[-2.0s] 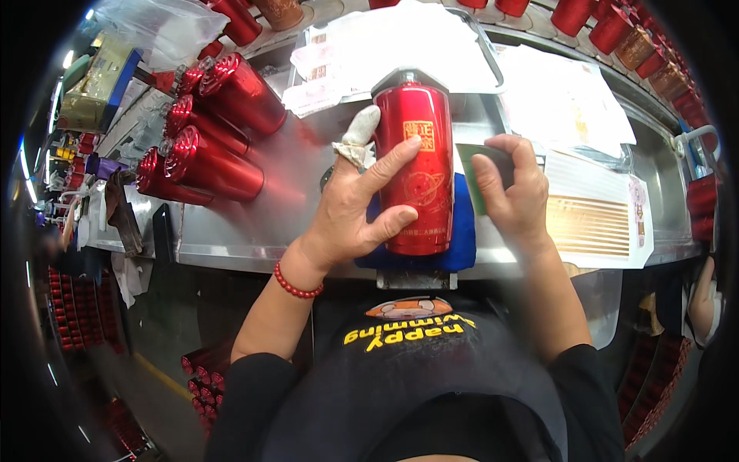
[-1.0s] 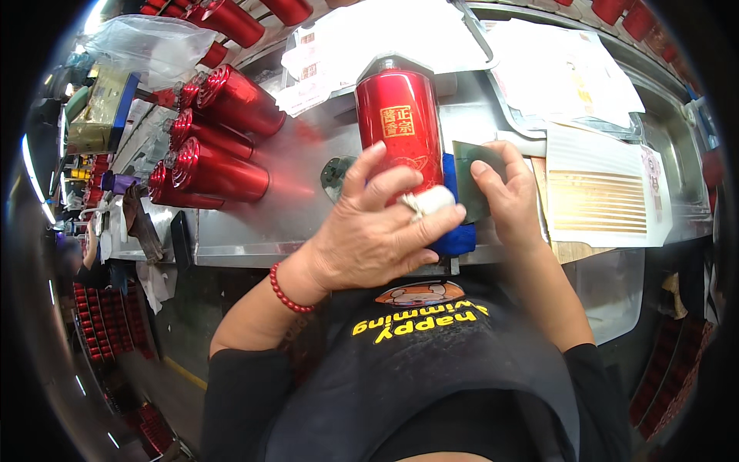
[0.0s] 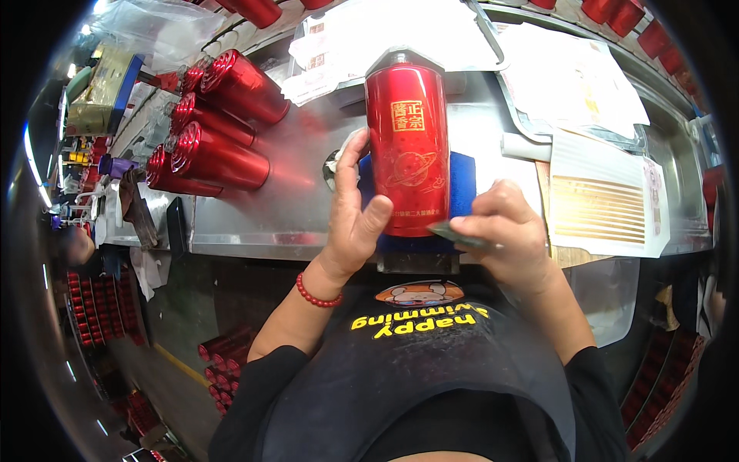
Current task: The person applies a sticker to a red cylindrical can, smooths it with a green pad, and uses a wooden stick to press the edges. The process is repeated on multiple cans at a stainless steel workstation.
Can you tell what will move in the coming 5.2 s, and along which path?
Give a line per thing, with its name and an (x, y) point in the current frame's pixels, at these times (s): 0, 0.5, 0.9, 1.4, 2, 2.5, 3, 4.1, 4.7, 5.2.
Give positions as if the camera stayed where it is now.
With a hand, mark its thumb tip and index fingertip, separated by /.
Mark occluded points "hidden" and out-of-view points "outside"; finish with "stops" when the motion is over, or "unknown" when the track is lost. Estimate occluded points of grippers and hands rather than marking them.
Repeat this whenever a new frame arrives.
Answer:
dark green scraper pad: (458, 237) (460, 190) (422, 155) (450, 159) (479, 164) (456, 188) (468, 184) (462, 118) (512, 186) (469, 116)
worn dark green scraper pad: (330, 171) (330, 171) (336, 169) (342, 167) (348, 164) (364, 190) (338, 189) (355, 139) hidden hidden
left hand: (387, 198)/(365, 134) (399, 227)/(378, 154) (376, 151)/(367, 102) (348, 175)/(331, 147) (356, 152)/(348, 130) (371, 175)/(362, 152) (352, 171)/(347, 152) (362, 140)/(366, 117) (455, 228)/(461, 166) (421, 247)/(362, 151)
right hand: (461, 239)/(457, 218) (451, 197)/(457, 177) (422, 146)/(427, 130) (413, 207)/(407, 200) (472, 138)/(466, 140) (446, 163)/(452, 162) (458, 157)/(460, 158) (444, 160)/(448, 137) (500, 185)/(506, 178) (454, 139)/(457, 119)

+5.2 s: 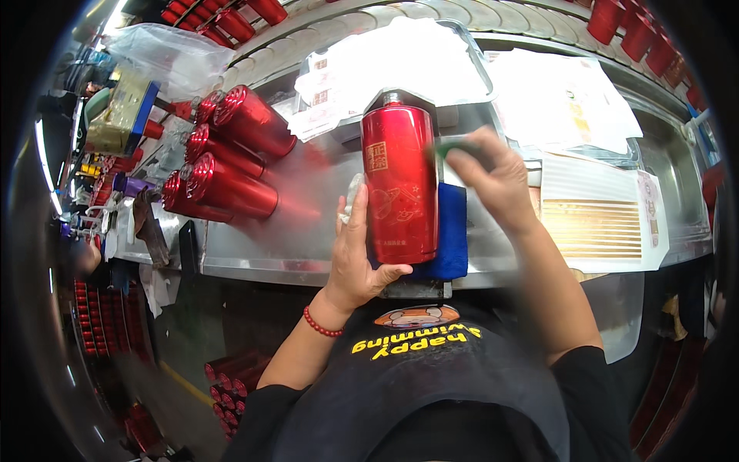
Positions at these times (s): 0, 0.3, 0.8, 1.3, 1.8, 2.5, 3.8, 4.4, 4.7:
dark green scraper pad: (456, 150) (458, 195) hidden hidden hidden (581, 153) (625, 175) (581, 212) (551, 233)
thin gold sticker strip: hidden hidden hidden hidden hidden (576, 177) (590, 167) (539, 219) (506, 228)
left hand: (414, 274)/(360, 186) (404, 256)/(367, 187) (405, 256)/(359, 186) (410, 257)/(358, 185) (410, 258)/(367, 187) (411, 257)/(363, 190) (590, 204)/(583, 175) (523, 223)/(521, 217) (421, 258)/(426, 213)
right hand: (443, 173)/(445, 154) (445, 207)/(454, 196) (577, 172)/(572, 147) (577, 217)/(567, 202) (561, 169)/(563, 149) (566, 153)/(569, 153) (600, 173)/(599, 166) (549, 221)/(550, 222) (518, 236)/(524, 233)

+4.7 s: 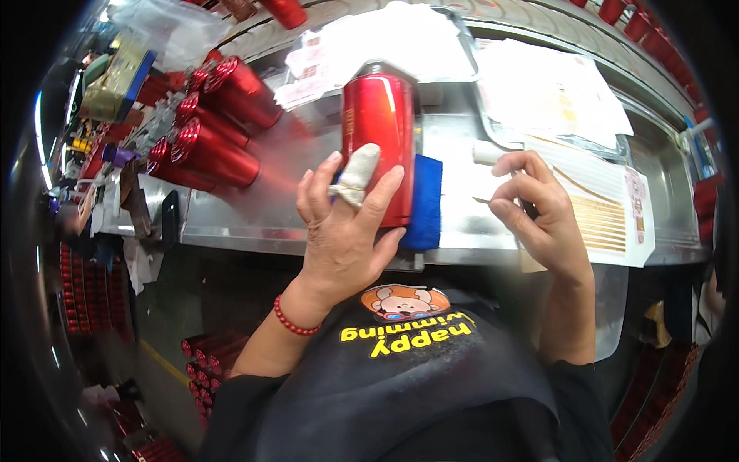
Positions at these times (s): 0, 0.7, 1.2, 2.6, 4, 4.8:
thin gold sticker strip: (480, 200) (399, 224) (397, 224) (396, 223) (412, 221) (409, 220)
left hand: (393, 228)/(398, 178) (378, 222)/(367, 219) (379, 219)/(355, 195) (367, 251)/(380, 247) (371, 245)/(383, 243) (367, 244)/(377, 244)
right hand: (493, 209)/(500, 207) (413, 228)/(422, 223) (418, 224)/(426, 223) (416, 224)/(426, 221) (437, 226)/(450, 224) (434, 222)/(446, 224)

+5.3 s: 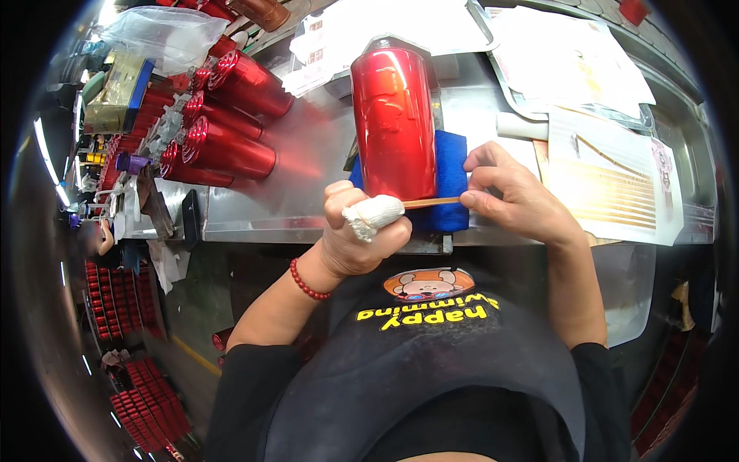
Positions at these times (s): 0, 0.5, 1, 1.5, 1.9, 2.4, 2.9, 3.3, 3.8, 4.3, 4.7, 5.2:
thin gold sticker strip: (430, 202) (431, 201) (435, 202) (434, 202) (429, 202) (422, 204) (407, 204) (407, 204) (412, 204) stops
left hand: (392, 232)/(399, 228) (392, 231)/(399, 231) (393, 231)/(402, 230) (393, 233)/(402, 230) (393, 232)/(401, 230) (389, 233)/(401, 229) (406, 216)/(388, 166) (418, 210)/(389, 142) (398, 208)/(368, 152) (422, 232)/(438, 221) (389, 229)/(407, 227) (419, 224)/(440, 220)
right hand: (464, 201)/(476, 204) (461, 203)/(477, 204) (461, 203)/(475, 204) (460, 203)/(476, 204) (456, 203)/(472, 204) (456, 203)/(468, 201) (462, 202)/(471, 197) (460, 222)/(446, 195) (457, 227)/(430, 203) (460, 224)/(438, 195) (456, 221)/(437, 194) (604, 115)/(591, 94)

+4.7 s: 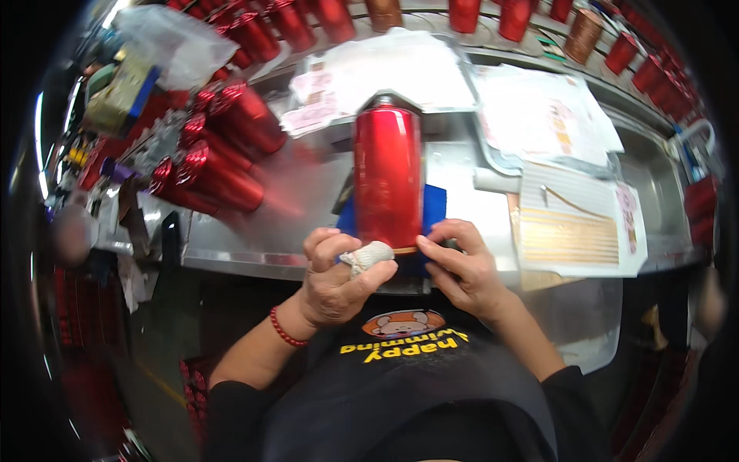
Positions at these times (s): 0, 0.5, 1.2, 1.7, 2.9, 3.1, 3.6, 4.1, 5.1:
dark green scraper pad: hidden hidden hidden hidden hidden hidden (536, 74) (513, 132) hidden
thin gold sticker strip: (404, 251) (402, 250) (399, 250) (399, 250) (399, 250) (397, 253) (394, 260) (384, 249) (390, 253)
label sticker with gold characters: (561, 121) (564, 126) (587, 137) (595, 123) (499, 110) (512, 121) (504, 96) (423, 196) (387, 179)
left hand: (373, 271)/(392, 270) (402, 267)/(422, 264) (329, 248)/(337, 230) (347, 245)/(346, 224) (457, 146)/(456, 99) (415, 248)/(411, 185) (398, 263)/(361, 195) (393, 255)/(353, 186) (386, 226)/(378, 167)
right hand: (434, 265)/(419, 241) (572, 165)/(561, 146) (605, 149)/(616, 162) (599, 106)/(605, 106) (512, 69)/(518, 74) (504, 86)/(508, 84) (508, 72)/(520, 67) (450, 147)/(472, 134) (390, 132)/(403, 123)

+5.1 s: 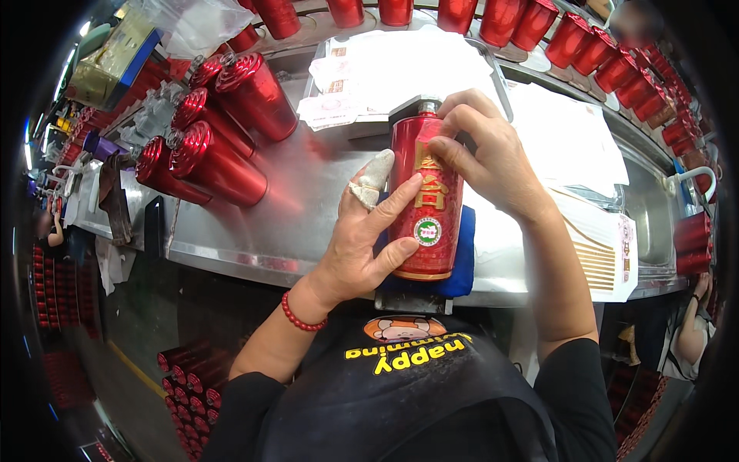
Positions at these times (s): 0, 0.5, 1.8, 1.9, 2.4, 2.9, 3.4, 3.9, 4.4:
left hand: (418, 246)/(415, 180) (424, 258)/(418, 182) (422, 247)/(416, 173) (427, 250)/(424, 178) (425, 250)/(420, 168) (425, 245)/(419, 164) (404, 221)/(384, 150) (402, 253)/(381, 158) (415, 231)/(414, 166)
right hand: (432, 143)/(447, 136) (433, 142)/(449, 134) (445, 241)/(454, 170) (440, 245)/(446, 178) (443, 242)/(452, 173) (441, 236)/(450, 169) (439, 242)/(448, 173) (455, 238)/(457, 172) (441, 250)/(451, 178)

